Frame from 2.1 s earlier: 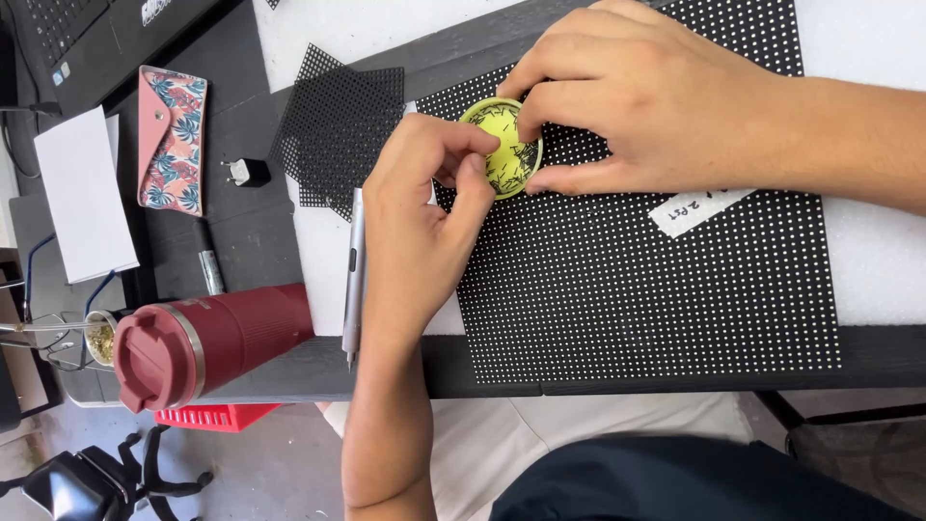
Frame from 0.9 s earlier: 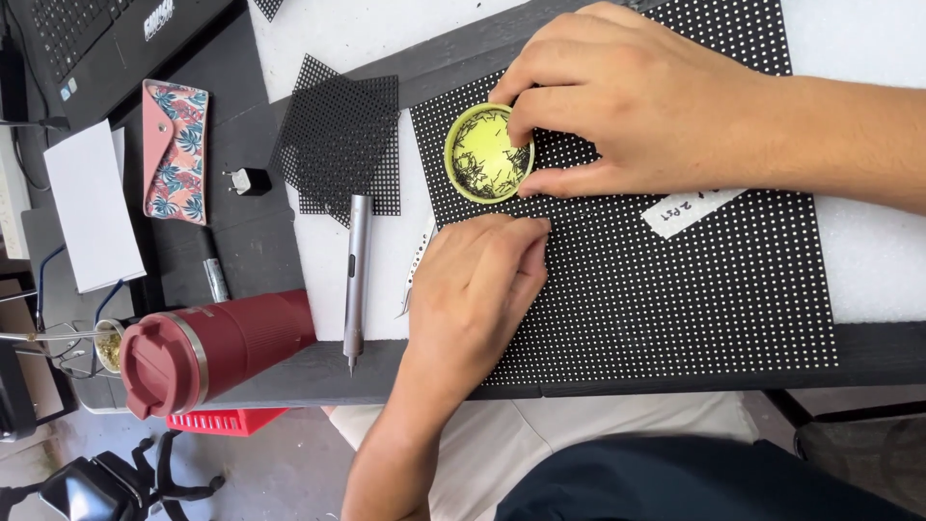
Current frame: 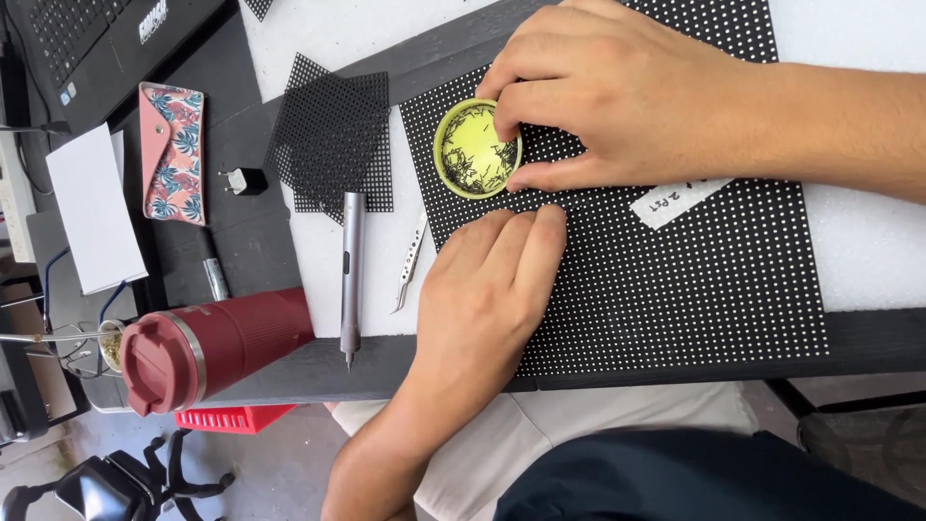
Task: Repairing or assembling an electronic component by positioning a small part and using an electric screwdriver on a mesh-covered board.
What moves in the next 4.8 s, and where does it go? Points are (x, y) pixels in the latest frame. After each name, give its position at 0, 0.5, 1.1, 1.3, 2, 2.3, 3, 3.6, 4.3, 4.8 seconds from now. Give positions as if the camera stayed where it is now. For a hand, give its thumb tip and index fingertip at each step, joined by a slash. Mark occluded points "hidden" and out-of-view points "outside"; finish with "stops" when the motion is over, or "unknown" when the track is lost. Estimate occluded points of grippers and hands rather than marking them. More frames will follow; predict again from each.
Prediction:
yellow-green round lid holding tiny black screws: (477, 148) (479, 149) (473, 149) (471, 150) (463, 155) (455, 154) (455, 156) (455, 158) (448, 161) (459, 159)
left hand: (525, 224)/(548, 218) (539, 241)/(559, 206) (491, 247)/(491, 237) (515, 246)/(510, 235) (396, 218)/(383, 245) (429, 157)/(414, 165) (426, 162)/(410, 177) (415, 174)/(413, 169) (424, 168)/(409, 183) (418, 167)/(421, 177)
right hand: (507, 178)/(518, 132) (510, 178)/(518, 132) (506, 178)/(513, 132) (504, 182)/(512, 136) (504, 194)/(505, 139) (494, 193)/(487, 141) (487, 195)/(488, 142) (485, 196)/(477, 140) (475, 194)/(474, 145) (491, 192)/(490, 142)

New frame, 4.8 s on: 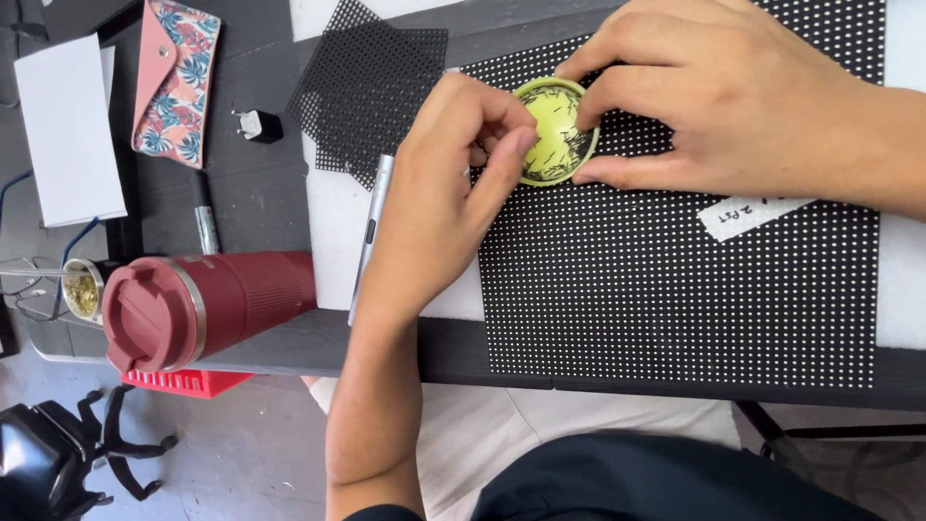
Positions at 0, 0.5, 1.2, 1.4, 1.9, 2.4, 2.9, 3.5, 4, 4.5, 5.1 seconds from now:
yellow-green round lid holding tiny black screws: (548, 132) (559, 128) (575, 130) (578, 129) (577, 130) (579, 131) stops
left hand: (521, 132)/(522, 143) (536, 139)/(562, 141) (609, 258)/(624, 243) (617, 262)/(626, 251) (615, 256)/(648, 249) (642, 266)/(660, 246) (649, 269)/(668, 241) (576, 171)/(569, 159) (557, 146)/(543, 156) (582, 141)/(580, 146) (568, 145)/(560, 144)
right hand: (575, 174)/(589, 118) (584, 174)/(603, 118) (596, 173)/(625, 121) (600, 174)/(624, 122) (599, 172)/(620, 125) (600, 175)/(623, 123) (600, 172)/(624, 125) (599, 178)/(630, 121) stops

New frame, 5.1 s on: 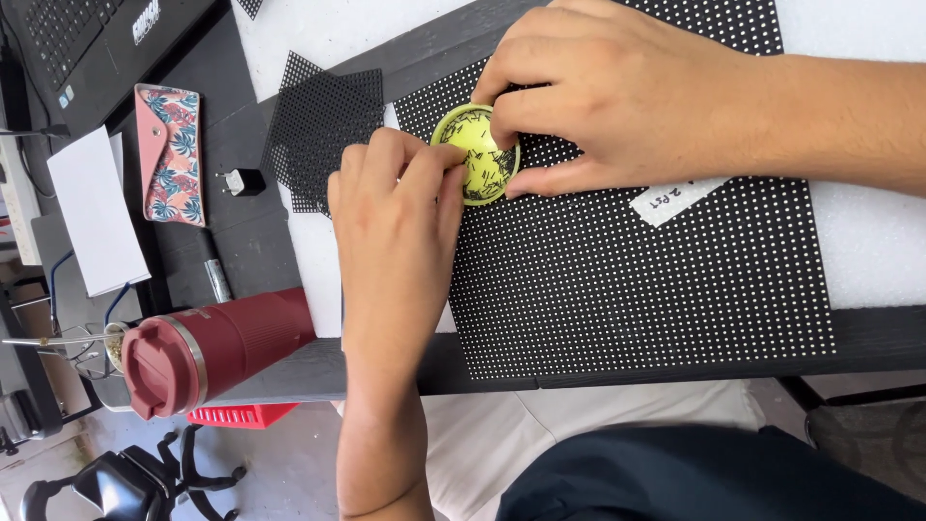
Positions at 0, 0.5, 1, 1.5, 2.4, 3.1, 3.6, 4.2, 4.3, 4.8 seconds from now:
left hand: (461, 164)/(456, 164) (451, 161)/(442, 174) (444, 171)/(451, 163) (557, 247)/(540, 254) (586, 264)/(595, 272) (592, 270)/(602, 274) (533, 252)/(551, 248) (568, 279)/(586, 253) (568, 279)/(586, 253) (561, 289)/(572, 272)

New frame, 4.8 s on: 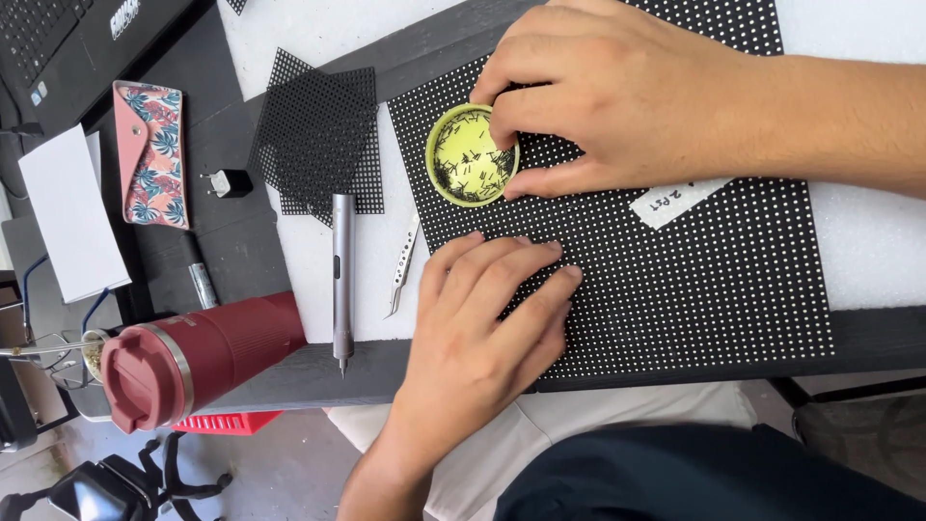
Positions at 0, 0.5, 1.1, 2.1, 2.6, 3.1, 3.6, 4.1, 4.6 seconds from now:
yellow-green round lid holding tiny black screws: (472, 155) (452, 154) (438, 152) (440, 158) (440, 149) (451, 147) (461, 140) stops
left hand: (559, 295)/(571, 279) (433, 173)/(426, 146) (444, 168)/(430, 153) (413, 165)/(396, 168) (426, 213)/(419, 214) (466, 227)/(461, 221) (477, 222)/(476, 213) (484, 223)/(483, 218) (484, 219)/(479, 217)
right hand: (501, 186)/(514, 135) (485, 189)/(488, 136) (471, 189)/(461, 137) (476, 193)/(471, 134) (480, 186)/(476, 124) (487, 180)/(487, 124) (491, 170)/(500, 119) (495, 177)/(500, 121) (498, 175)/(503, 119)

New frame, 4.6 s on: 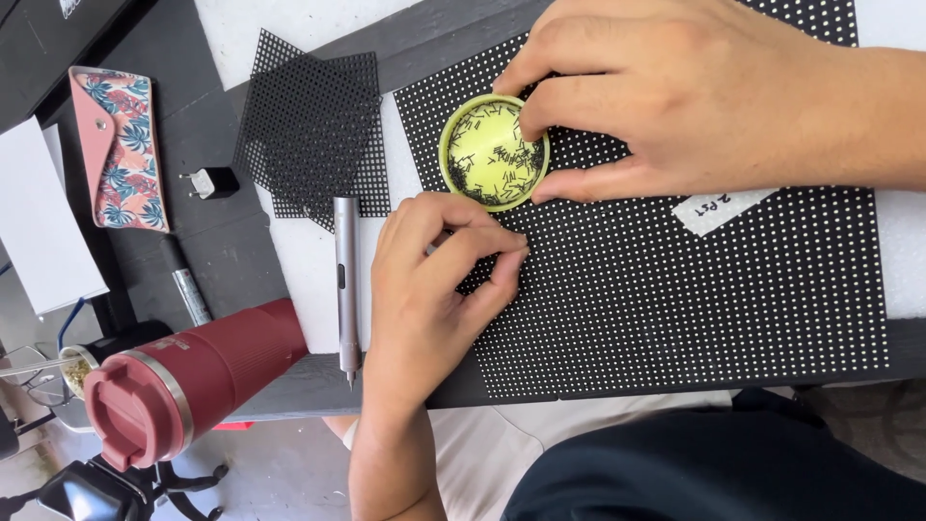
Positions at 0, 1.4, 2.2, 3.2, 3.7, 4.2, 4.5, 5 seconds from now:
yellow-green round lid holding tiny black screws: (495, 152) (493, 178) (495, 184) (497, 183) (496, 173) stops
left hand: (517, 238)/(513, 239) (457, 197)/(455, 174) (477, 214)/(469, 222) (449, 346)/(423, 353) (440, 351)/(420, 370) (456, 352)/(429, 379) stops
right hand: (533, 190)/(541, 126) (518, 215)/(529, 165) (536, 226)/(550, 158) (554, 225)/(559, 156) (550, 219)/(548, 140) (551, 222)/(550, 148) (554, 218)/(547, 147) (558, 220)/(548, 145)

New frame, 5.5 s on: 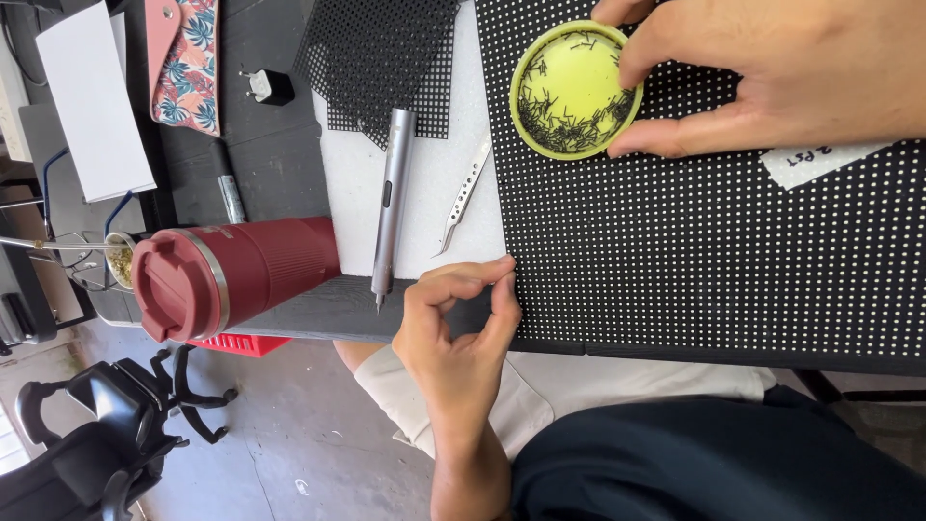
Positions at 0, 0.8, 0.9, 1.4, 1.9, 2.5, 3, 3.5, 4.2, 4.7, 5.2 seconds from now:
yellow-green round lid holding tiny black screws: (576, 90) (580, 93) (583, 94) (582, 101) (602, 100) (601, 102) (602, 105) (599, 104) (594, 100) stops
left hand: (502, 276)/(475, 292) (512, 271)/(483, 255) (505, 281)/(477, 261) (549, 158)/(537, 122) (615, 125)/(591, 144) (575, 138)/(571, 144) (569, 130)/(554, 147) (517, 147)/(551, 125) (540, 276)/(518, 263) (544, 267)/(534, 261) (543, 259)/(543, 251)
right hand: (623, 156)/(634, 72) (633, 155)/(638, 75) (635, 156)/(640, 76) (622, 159)/(640, 79) (643, 153)/(676, 85) (643, 159)/(677, 74) (646, 159)/(677, 80) (642, 161)/(669, 77) (633, 156)/(659, 74) stops

